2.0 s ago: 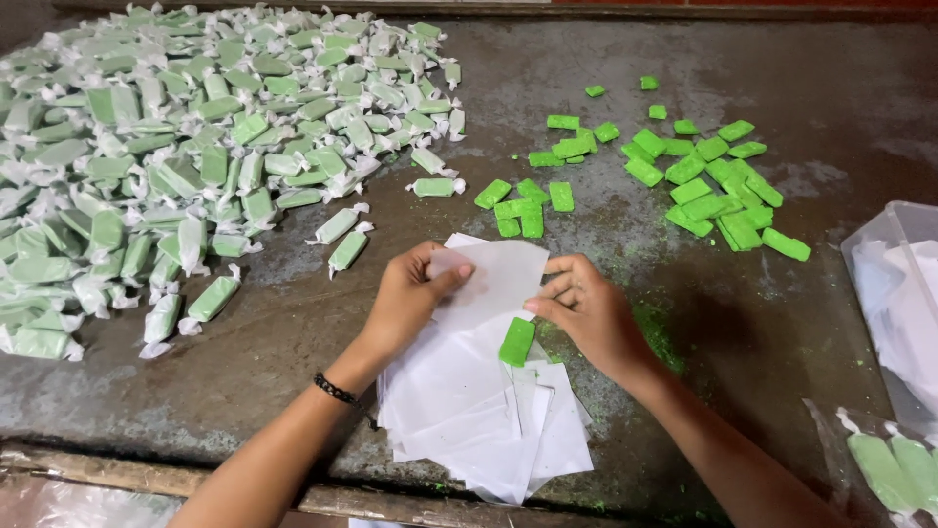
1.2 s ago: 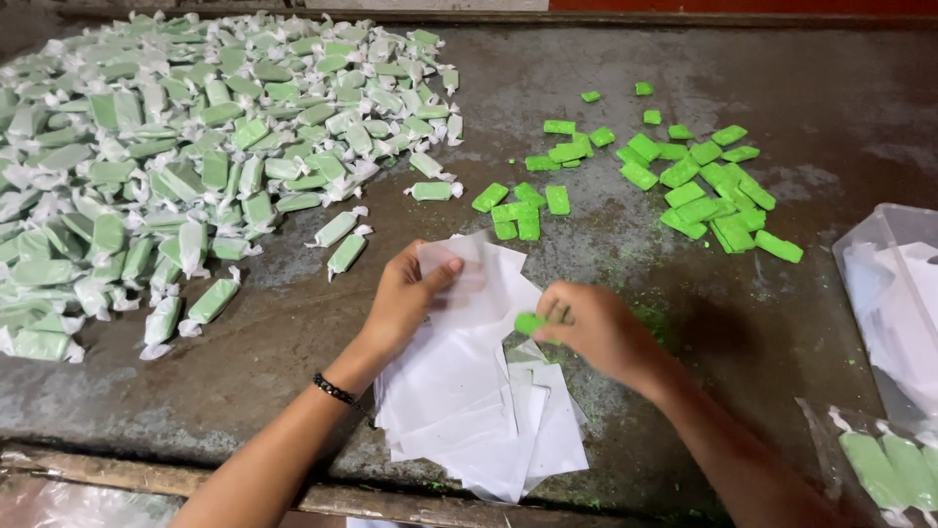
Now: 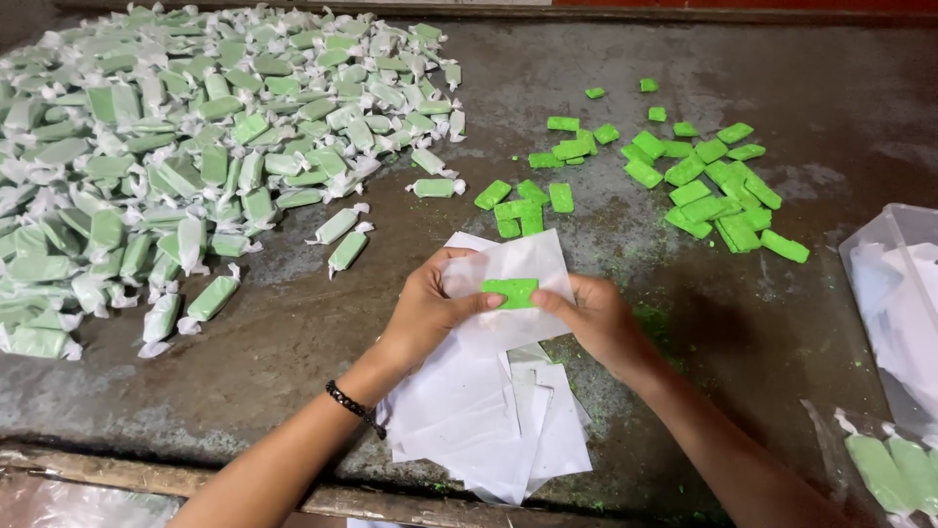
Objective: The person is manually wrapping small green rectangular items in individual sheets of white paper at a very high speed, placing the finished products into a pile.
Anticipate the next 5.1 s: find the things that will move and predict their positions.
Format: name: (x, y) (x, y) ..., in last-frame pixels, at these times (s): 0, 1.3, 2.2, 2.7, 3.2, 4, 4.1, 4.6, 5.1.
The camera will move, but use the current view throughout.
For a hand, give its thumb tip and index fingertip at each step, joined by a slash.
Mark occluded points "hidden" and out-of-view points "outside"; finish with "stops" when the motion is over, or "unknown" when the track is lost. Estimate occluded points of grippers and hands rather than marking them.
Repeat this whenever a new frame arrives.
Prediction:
green rectangular candy: (510, 293) (531, 295) (525, 298) (532, 290) hidden hidden hidden hidden hidden
white wrapping paper sheet: (510, 287) (531, 279) (525, 297) (532, 290) hidden hidden hidden hidden hidden
green rectangular candy: (509, 227) (509, 227) (509, 227) (509, 227) (509, 227) (602, 274) (624, 280) (668, 391) (668, 391)
green rectangular candy: (532, 220) (532, 220) (532, 220) (532, 220) (532, 220) (542, 224) (543, 224) (617, 255) (628, 241)
white wrapping paper sheet: hidden hidden hidden hidden (517, 293) (517, 293) (517, 293) (517, 293) (508, 275)
left hand: (503, 299)/(483, 259) (529, 320)/(523, 307) (518, 315)/(514, 304) (512, 292)/(508, 310) (405, 222)/(401, 190) (587, 229)/(577, 190) (547, 221)/(549, 197) (619, 275)/(589, 181) (476, 237)/(456, 214)
right hand: (536, 291)/(536, 304) (537, 300)/(530, 294) (542, 310)/(537, 302) (564, 275)/(570, 277) (594, 246)/(580, 255) (601, 259)/(593, 248) (615, 260)/(608, 255) (616, 247)/(611, 230) (623, 249)/(632, 229)

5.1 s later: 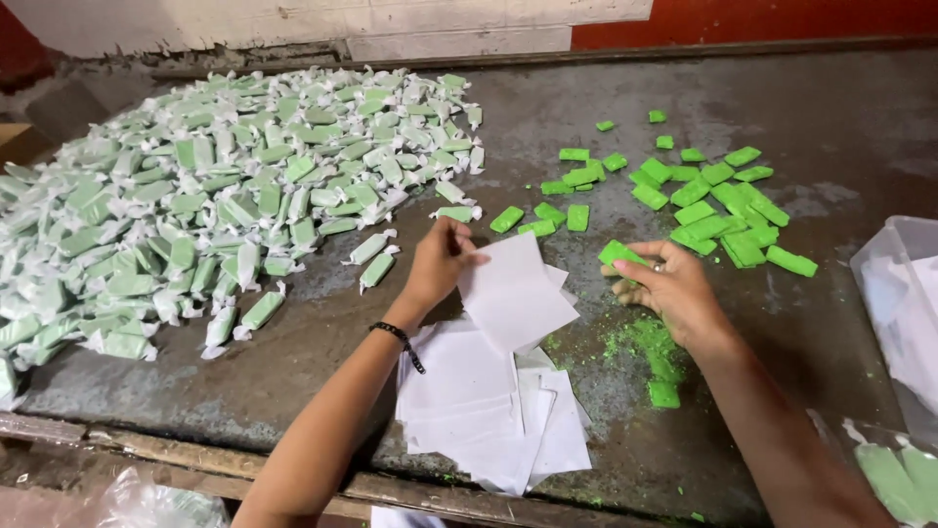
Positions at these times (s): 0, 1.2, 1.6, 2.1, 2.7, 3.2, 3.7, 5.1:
green rectangular candy: (621, 257) (553, 293) (550, 304) (550, 305) (569, 290) (563, 298) (574, 292) (553, 290)
white wrapping paper sheet: (514, 289) (503, 258) (522, 297) (520, 280) (532, 286) (536, 300) (477, 247) (558, 292)
left hand: (487, 257)/(470, 237) (481, 224)/(483, 203) (521, 254)/(521, 220) (516, 253)/(511, 212) (516, 259)/(518, 225) (527, 270)/(526, 229) (460, 240)/(436, 214) (546, 278)/(537, 241)
right hand: (617, 264)/(628, 246) (565, 299)/(567, 285) (570, 305)/(565, 298) (567, 308)/(566, 297) (593, 291)/(587, 281) (579, 286)/(577, 284) (584, 291)/(591, 282) (569, 291)/(569, 281)

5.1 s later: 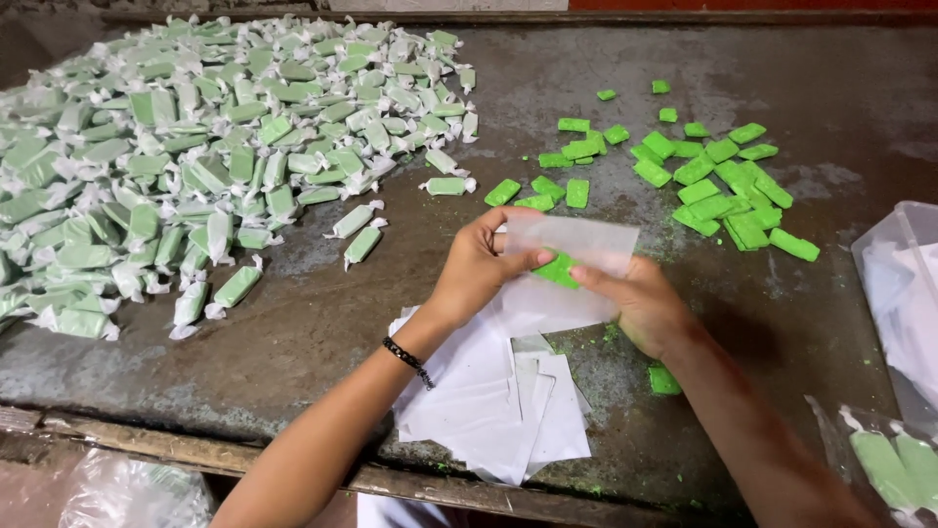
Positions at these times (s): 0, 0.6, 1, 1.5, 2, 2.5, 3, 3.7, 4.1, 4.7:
green rectangular candy: (557, 268) (556, 274) (546, 284) (554, 272) (535, 285) (554, 292) (560, 267) (580, 310) (305, 60) hidden
white wrapping paper sheet: (566, 271) (555, 277) (547, 288) (553, 274) (539, 269) (546, 291) (560, 267) (580, 310) (305, 60) hidden
white wrapping paper sheet: hidden hidden hidden hidden hidden hidden hidden hidden (537, 276) (588, 308)
left hand: (551, 255)/(541, 214) (545, 275)/(540, 224) (528, 282)/(531, 226) (493, 249)/(479, 183) (520, 281)/(503, 288) (535, 301)/(532, 289) (523, 281)/(526, 260) (554, 338)/(544, 335) (503, 291)/(475, 264) (545, 240)/(526, 228)
right hand: (573, 269)/(572, 258) (571, 258)/(571, 273) (548, 290)/(556, 281) (572, 282)/(569, 261) (571, 275)/(561, 235) (568, 286)/(567, 285) (591, 253)/(580, 251) (594, 276)/(598, 268) (629, 242)/(628, 240) (603, 288)/(603, 278)

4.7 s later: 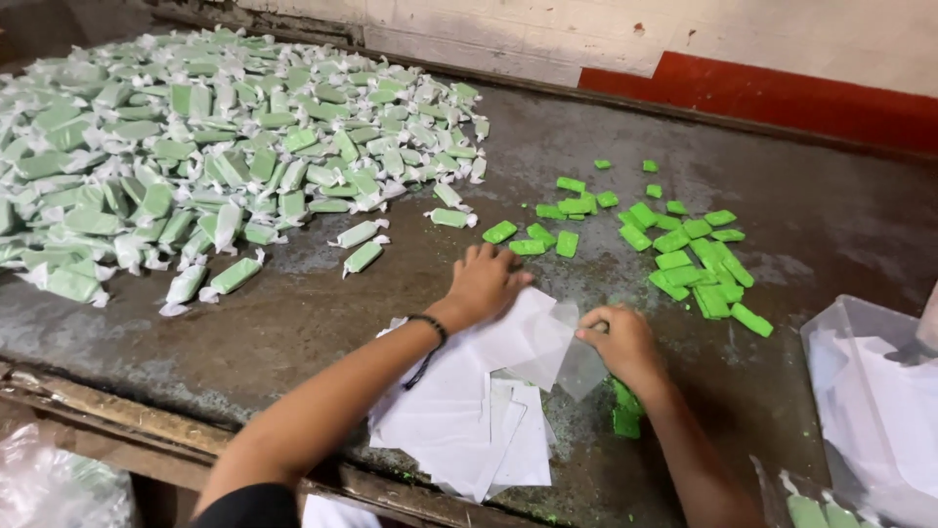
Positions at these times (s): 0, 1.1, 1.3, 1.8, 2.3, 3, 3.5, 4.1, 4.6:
green rectangular candy: (528, 246) (541, 299) (539, 302) (543, 303) (554, 294) (540, 304) (530, 321) (536, 312) (554, 300)
white wrapping paper sheet: (564, 349) (538, 297) (540, 301) (544, 304) (555, 302) (549, 297) (538, 306) (541, 312) (554, 300)
left hand: (534, 280)/(518, 267) (529, 298)/(512, 241) (526, 296)/(511, 242) (524, 294)/(520, 237) (518, 307)/(526, 235) (541, 323)/(549, 297) (533, 298)/(528, 237) (531, 309)/(525, 306) (526, 296)/(520, 316)
right hand: (580, 333)/(581, 324) (563, 298)/(564, 296) (559, 303)/(559, 299) (562, 305)/(565, 299) (572, 297)/(575, 289) (561, 309)/(562, 301) (545, 314)/(564, 265) (561, 312)/(560, 302) (589, 291)/(591, 295)

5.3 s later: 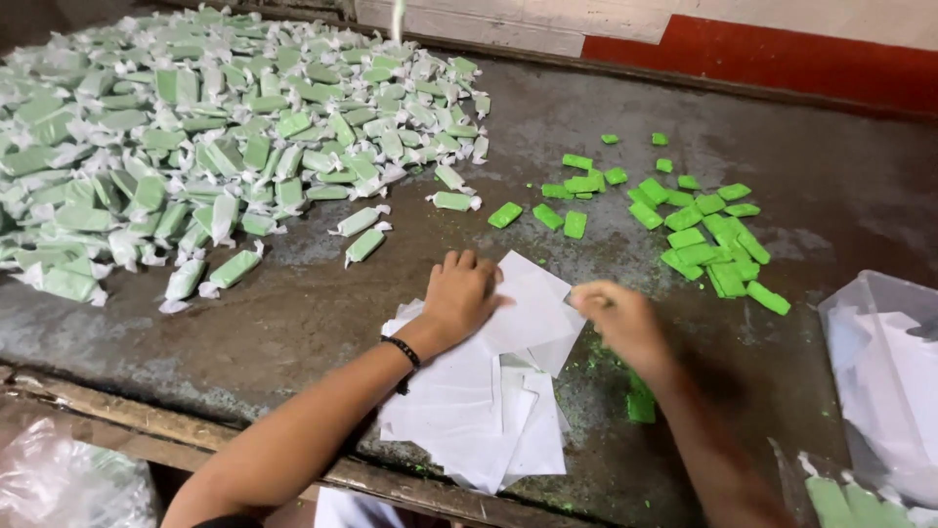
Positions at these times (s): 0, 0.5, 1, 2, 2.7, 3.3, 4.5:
green rectangular candy: (504, 214) (504, 214) (504, 214) (547, 242) (536, 288) (540, 299) (525, 305)
white wrapping paper sheet: (528, 304) (539, 309) (533, 302) (667, 241) (522, 284) (514, 304) (503, 300)
left hand: (506, 302)/(494, 282) (517, 297)/(506, 254) (512, 276)/(513, 281) (530, 226)/(536, 228) (509, 276)/(520, 278) (517, 299)/(490, 244) (518, 300)/(511, 291)
right hand: (579, 305)/(575, 297) (557, 316)/(575, 273) (551, 311)/(565, 292) (656, 259)/(670, 270) (588, 280)/(583, 281) (546, 306)/(549, 288) (543, 320)/(563, 254)

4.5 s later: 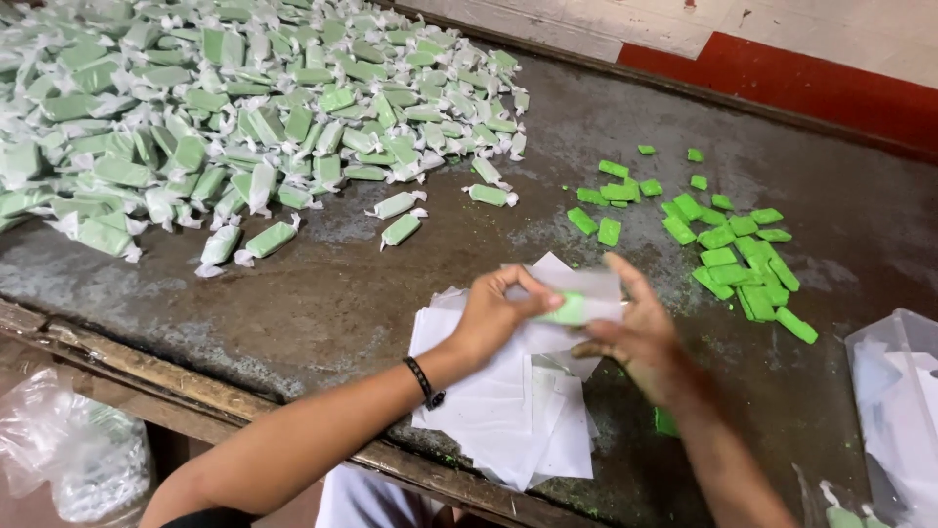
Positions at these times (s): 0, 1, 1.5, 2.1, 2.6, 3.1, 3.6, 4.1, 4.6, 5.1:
green rectangular candy: (566, 308) (592, 310) (571, 225) hidden hidden hidden hidden hidden hidden hidden
white wrapping paper sheet: (575, 304) (592, 310) (573, 225) hidden hidden hidden hidden hidden hidden hidden
green rectangular candy: (759, 302) (759, 302) (759, 302) (763, 298) (640, 297) (600, 293) (577, 311) (597, 303) (579, 301) (579, 299)
white wrapping paper sheet: hidden (568, 302) (568, 302) (568, 302) (558, 314) (580, 301) (574, 311) (547, 291) (566, 296) (582, 297)
left hand: (562, 303)/(554, 293) (565, 308)/(566, 320) (528, 257)/(544, 237) (534, 302)/(513, 264) (535, 309)/(516, 290) (541, 282)/(540, 284) (534, 289)/(532, 249) (512, 265)/(514, 264) (564, 301)/(556, 269) (559, 296)/(553, 271)
right hand: (586, 325)/(607, 261) (628, 301)/(635, 302) (639, 286)/(630, 284) (766, 317)/(782, 313) (659, 310)/(662, 290) (634, 299)/(627, 289) (603, 315)/(600, 306) (621, 303)/(624, 292) (608, 303)/(611, 278) (599, 314)/(593, 300)

